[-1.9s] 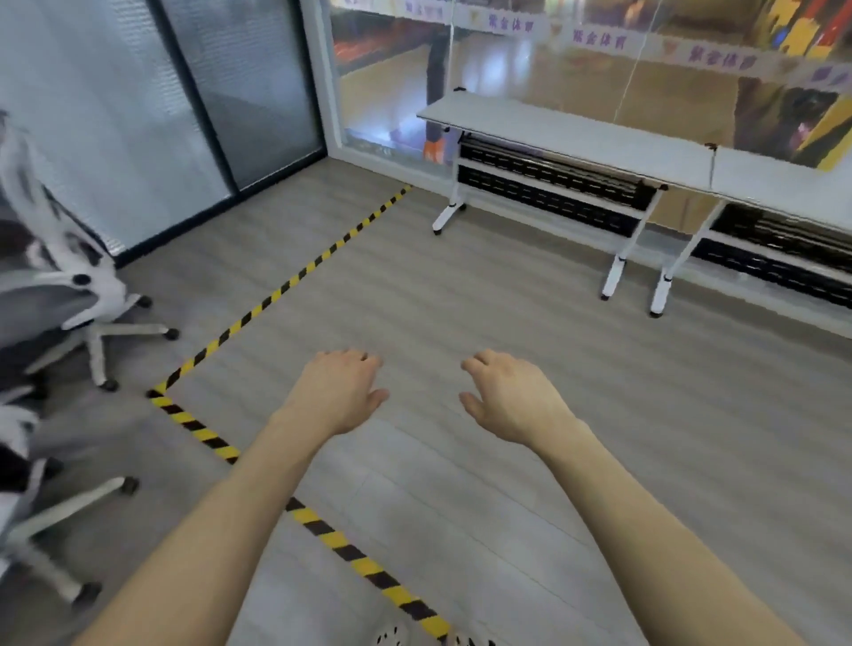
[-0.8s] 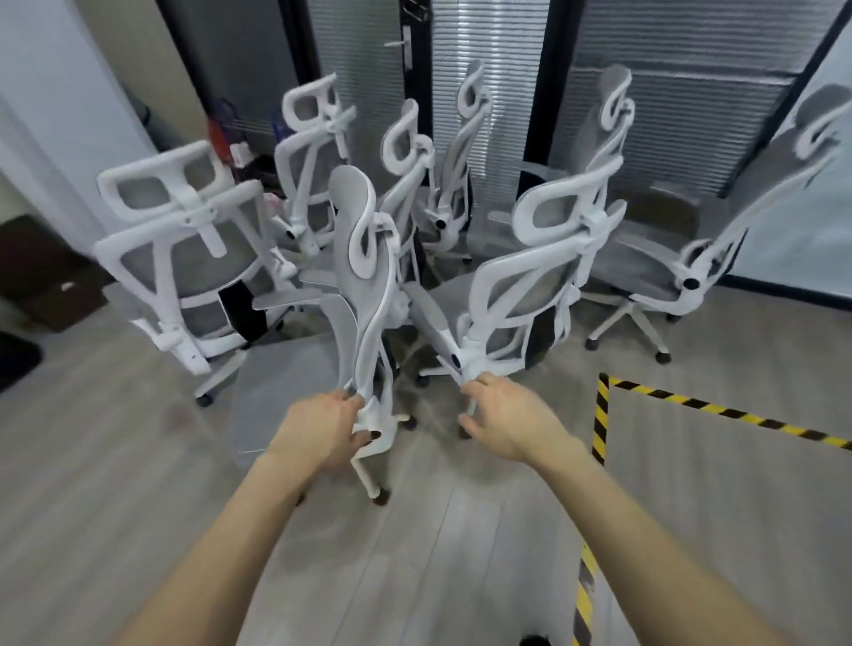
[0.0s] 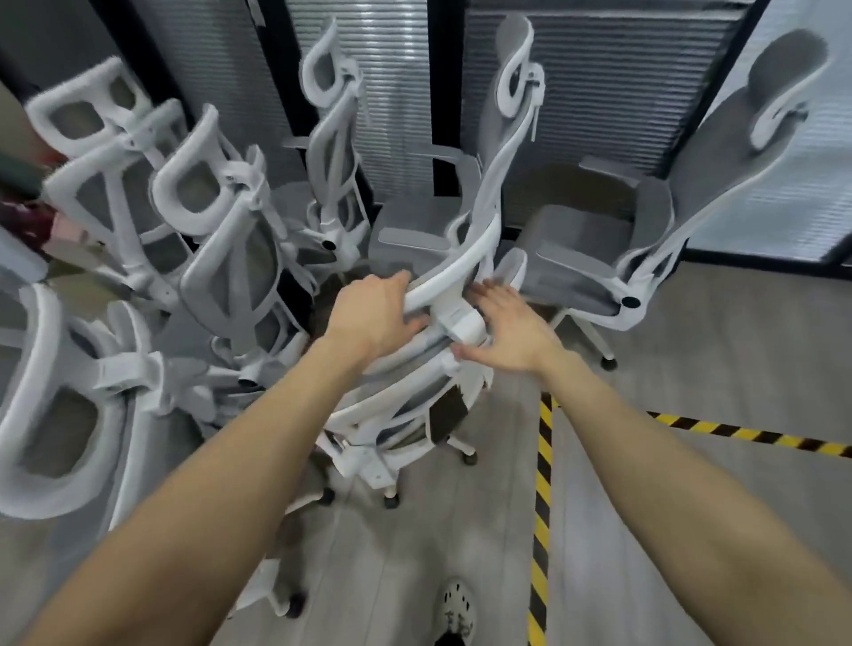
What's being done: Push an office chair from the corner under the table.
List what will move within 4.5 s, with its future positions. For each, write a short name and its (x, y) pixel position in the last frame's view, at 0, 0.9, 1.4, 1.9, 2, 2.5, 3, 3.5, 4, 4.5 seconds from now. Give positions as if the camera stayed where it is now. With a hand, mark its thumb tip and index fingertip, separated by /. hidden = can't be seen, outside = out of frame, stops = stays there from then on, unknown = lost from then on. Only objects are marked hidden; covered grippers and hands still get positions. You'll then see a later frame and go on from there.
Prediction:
white mesh office chair: (410, 380) (432, 420) (521, 543) outside outside outside outside outside hidden hidden
left hand: (426, 312)/(403, 297) (450, 395)/(415, 369) (589, 596)/(527, 500) outside outside outside outside unknown
right hand: (450, 345)/(466, 289) (451, 428)/(500, 372) (557, 630)/(637, 570) outside outside outside outside outside unknown

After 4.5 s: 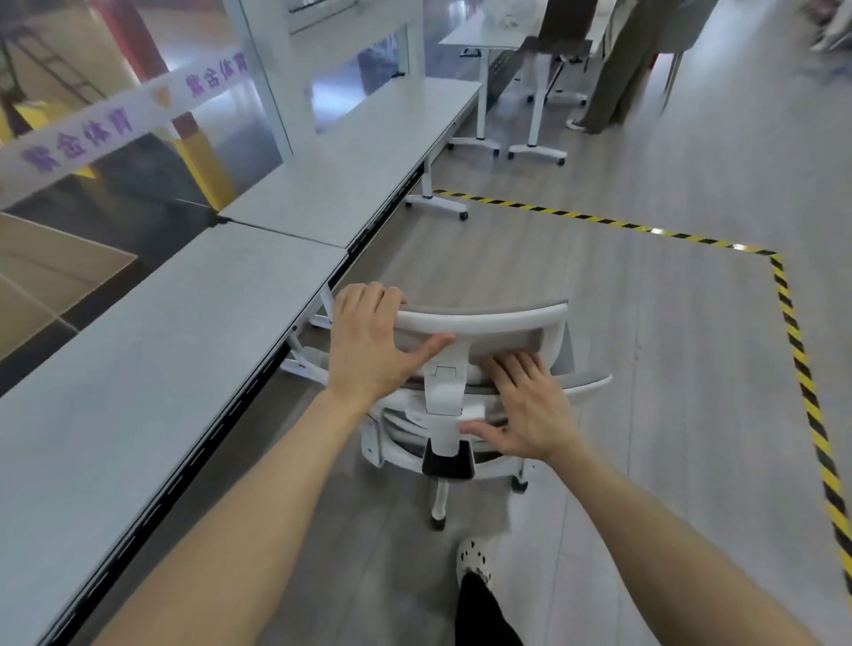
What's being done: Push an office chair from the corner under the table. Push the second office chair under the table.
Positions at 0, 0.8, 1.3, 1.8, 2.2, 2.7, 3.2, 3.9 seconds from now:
white mesh office chair: (450, 413) (475, 187) (492, 142) (508, 109) (519, 99) (535, 96) (526, 92) hidden
left hand: (449, 331)/(396, 316) (468, 135)/(453, 120) (482, 156)/(473, 130) (503, 123)/(498, 103) (518, 112)/(514, 98) (533, 105)/(526, 92) (541, 125)/(536, 128) (741, 399)/(758, 402)
right hand: (462, 420)/(492, 360) (485, 204)/(508, 175) (497, 150)/(519, 133) (516, 119)/(536, 105) (529, 108)/(550, 92) (545, 105)/(564, 88) (572, 136)/(589, 137) (738, 496)/(770, 543)

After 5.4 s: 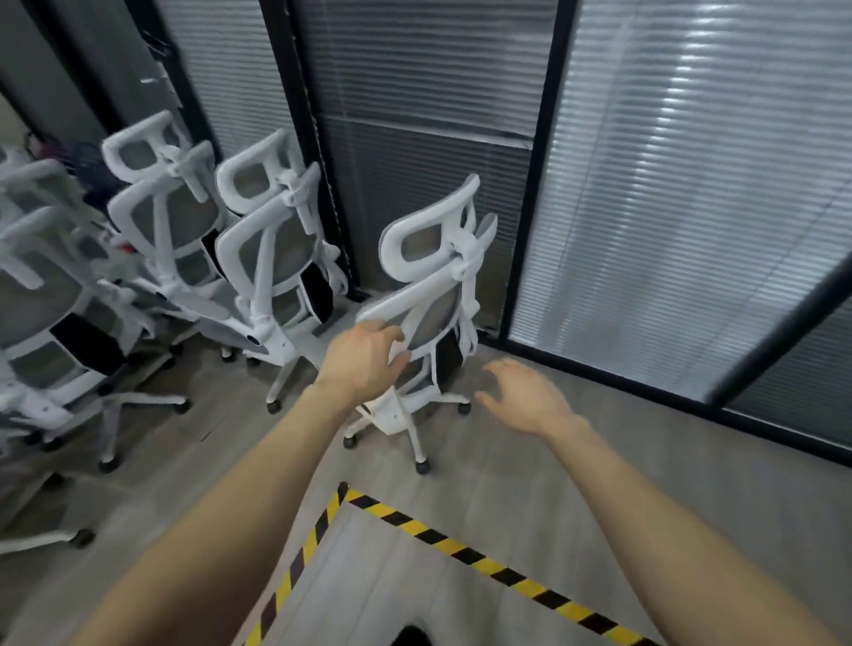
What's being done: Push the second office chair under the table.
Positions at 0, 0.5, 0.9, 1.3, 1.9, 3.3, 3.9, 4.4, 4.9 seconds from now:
white mesh office chair: (423, 326) (427, 335) (407, 350) (413, 372) (456, 460) outside outside outside hidden
left hand: (407, 350)/(398, 338) (451, 218)/(420, 231) (447, 225)/(411, 239) (474, 252)/(438, 266) (597, 349)/(565, 378) outside outside unknown
right hand: (477, 394)/(487, 373) (467, 270)/(482, 252) (466, 271)/(453, 236) (492, 296)/(474, 268) (604, 377)/(552, 346) outside outside unknown

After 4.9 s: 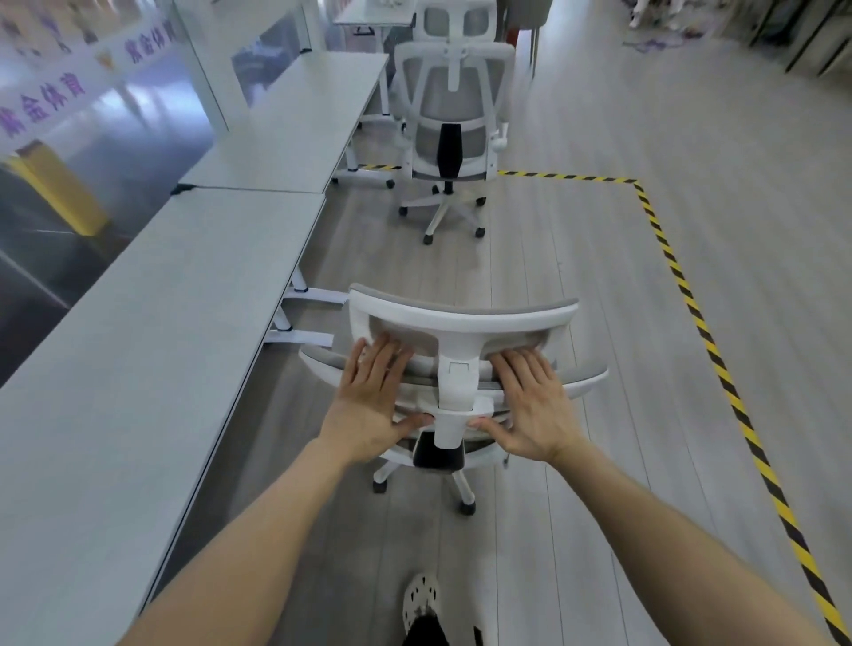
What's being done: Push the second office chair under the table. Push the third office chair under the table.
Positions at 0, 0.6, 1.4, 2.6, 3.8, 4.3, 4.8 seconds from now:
white mesh office chair: (449, 406) (451, 268) (444, 188) (442, 163) hidden hidden hidden
left hand: (429, 412)/(403, 349) (441, 227)/(422, 195) (432, 142)/(422, 117) (436, 125)/(432, 114) outside outside unknown
right hand: (471, 411)/(499, 356) (467, 229)/(486, 199) (451, 146)/(468, 119) (464, 132)/(474, 113) outside unknown

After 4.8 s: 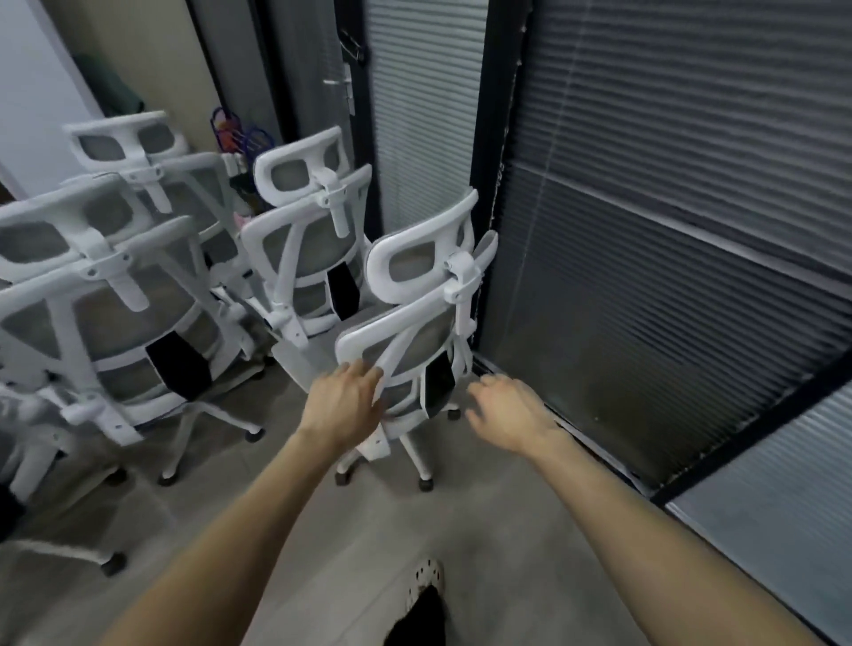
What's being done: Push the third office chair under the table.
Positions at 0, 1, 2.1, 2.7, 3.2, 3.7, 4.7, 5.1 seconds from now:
white mesh office chair: (406, 340) (409, 365) (470, 591) outside outside outside hidden hidden
left hand: (384, 399)/(373, 381) (458, 243)/(412, 258) (694, 581)/outside outside unknown
right hand: (469, 408)/(478, 400) (470, 299)/(456, 271) (673, 575)/(596, 512) outside outside unknown

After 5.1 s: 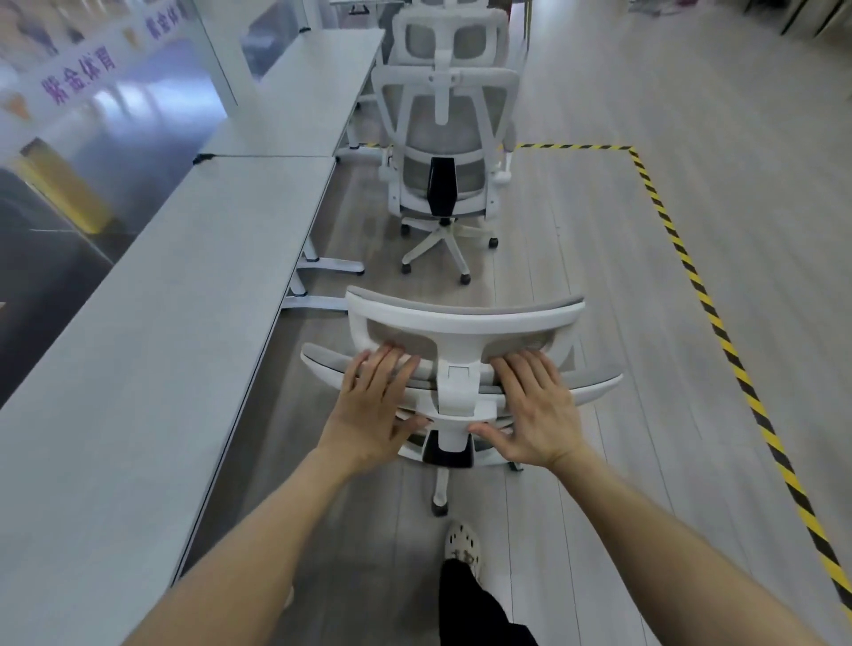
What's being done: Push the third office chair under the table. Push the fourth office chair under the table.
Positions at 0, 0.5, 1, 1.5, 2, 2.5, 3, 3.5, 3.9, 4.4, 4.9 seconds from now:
white mesh office chair: (455, 400) (447, 285) (445, 255) (446, 254) (445, 308) (445, 308) (445, 308) hidden hidden hidden hidden
left hand: (427, 410)/(408, 356) (429, 290)/(406, 251) (428, 257)/(406, 222) (429, 257)/(409, 219) (426, 283)/(416, 252) (533, 419)/(527, 405) outside outside outside unknown
right hand: (472, 415)/(503, 360) (461, 292)/(483, 251) (458, 258)/(481, 222) (459, 258)/(481, 218) (489, 272)/(495, 255) (623, 453)/(635, 448) outside unknown

